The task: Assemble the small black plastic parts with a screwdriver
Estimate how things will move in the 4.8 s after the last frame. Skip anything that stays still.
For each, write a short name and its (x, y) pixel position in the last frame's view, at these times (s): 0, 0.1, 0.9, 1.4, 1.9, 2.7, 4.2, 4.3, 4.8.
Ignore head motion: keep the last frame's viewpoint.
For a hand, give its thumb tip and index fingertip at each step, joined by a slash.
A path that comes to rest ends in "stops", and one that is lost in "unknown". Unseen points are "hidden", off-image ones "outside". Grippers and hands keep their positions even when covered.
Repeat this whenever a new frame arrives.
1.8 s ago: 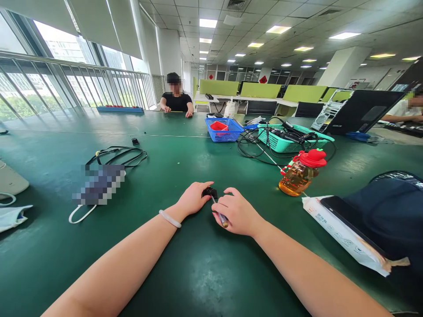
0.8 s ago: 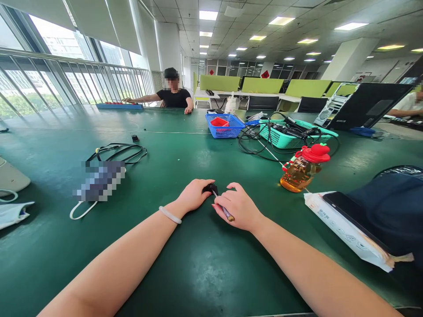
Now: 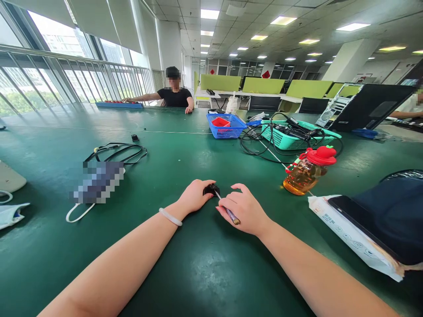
small screwdriver: (228, 210) (227, 211) (228, 210) (231, 203) (239, 186) (238, 183) (239, 188) (243, 186) (232, 189)
left hand: (211, 194)/(215, 182) (211, 194)/(215, 182) (211, 194)/(215, 182) (212, 194)/(215, 183) (211, 195)/(215, 183) (214, 200)/(220, 183) (214, 199)/(219, 191) (214, 198)/(218, 190) (212, 198)/(215, 187)
right hand: (220, 205)/(222, 209) (220, 205)/(222, 210) (221, 206)/(222, 210) (223, 200)/(224, 204) (236, 180)/(233, 184) (234, 179)/(234, 183) (237, 181)/(240, 179) (239, 180)/(243, 178) (228, 190)/(225, 182)

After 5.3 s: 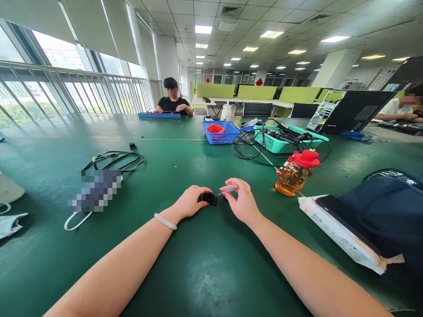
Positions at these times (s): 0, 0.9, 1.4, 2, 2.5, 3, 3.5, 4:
small screwdriver: (227, 189) (228, 190) (226, 191) (246, 184) (237, 187) (230, 190) (240, 188) (239, 187)
black plastic housing: (208, 198) (208, 199) (207, 196) (210, 198) (209, 199) (207, 198) (219, 205) (142, 234)
small black plastic insert with metal pins: hidden hidden hidden (228, 197) (221, 197) (217, 201) hidden hidden
left hand: (208, 204)/(213, 193) (210, 205)/(213, 194) (210, 200)/(213, 189) (198, 193)/(202, 189) (212, 204)/(217, 194) (213, 205)/(213, 190) (228, 211)/(225, 205) (147, 240)/(153, 235)
right hand: (226, 192)/(225, 185) (226, 192)/(224, 189) (225, 191)/(225, 187) (245, 180)/(247, 173) (236, 184)/(238, 179) (228, 189)/(228, 185) (238, 184)/(240, 179) (236, 186)/(235, 181)

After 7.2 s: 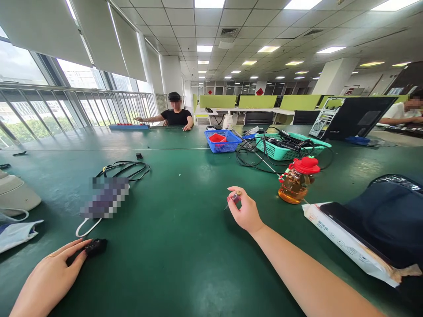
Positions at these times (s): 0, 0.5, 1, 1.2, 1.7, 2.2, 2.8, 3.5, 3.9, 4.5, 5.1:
black plastic housing: (78, 254) (82, 254) (86, 255) hidden hidden hidden (90, 255) (93, 249) (96, 248) (125, 239) (210, 204)
small black plastic insert with metal pins: (97, 247) (102, 244) (103, 243) (110, 237) (107, 237) hidden hidden hidden hidden hidden hidden

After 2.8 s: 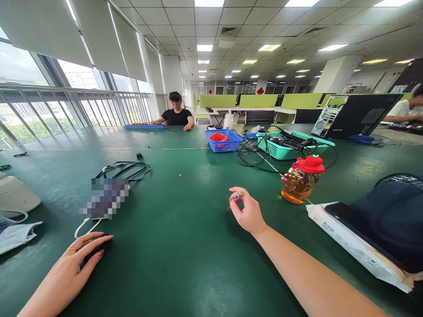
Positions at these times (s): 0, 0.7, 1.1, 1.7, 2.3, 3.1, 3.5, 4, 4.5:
small screwdriver: (235, 199) (236, 200) (235, 199) (236, 200) (235, 199) (228, 207) (229, 207) (221, 223) (227, 220)
black plastic housing: (89, 257) (92, 251) (95, 250) (125, 241) (211, 205) (205, 204) stops
left hand: (101, 249)/(111, 238) (102, 247)/(108, 235) (103, 248)/(106, 235) (125, 249)/(134, 232) (212, 205)/(220, 201) (206, 207)/(209, 197) stops
right hand: (233, 199)/(230, 192) (233, 199)/(230, 192) (233, 199)/(230, 192) (232, 199)/(230, 192) (231, 200)/(229, 193) (224, 209)/(218, 202) (225, 209)/(219, 203) (217, 224)/(215, 222) (223, 221)/(223, 222)

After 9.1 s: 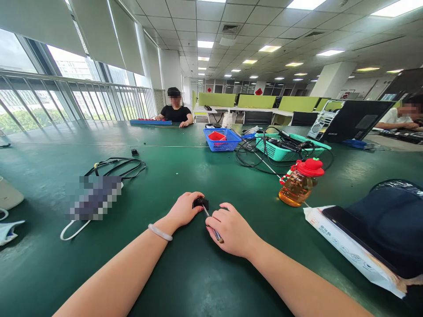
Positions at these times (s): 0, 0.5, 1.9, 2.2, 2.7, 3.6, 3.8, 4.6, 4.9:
small screwdriver: (214, 228) (214, 228) (214, 227) (214, 227) (215, 228) (227, 204) stops
left hand: (200, 207)/(204, 198) (200, 207)/(204, 198) (200, 207)/(204, 199) (200, 207)/(204, 199) (201, 207)/(204, 198) (203, 211)/(206, 202) (204, 212)/(208, 202) (207, 213)/(209, 205) (209, 213)/(211, 201)
right hand: (210, 226)/(211, 228) (211, 226)/(210, 228) (211, 225)/(211, 228) (211, 224)/(211, 227) (213, 225)/(212, 228) (221, 204)/(219, 206) (224, 200)/(220, 202) (227, 195)/(224, 202) (228, 195)/(225, 203)

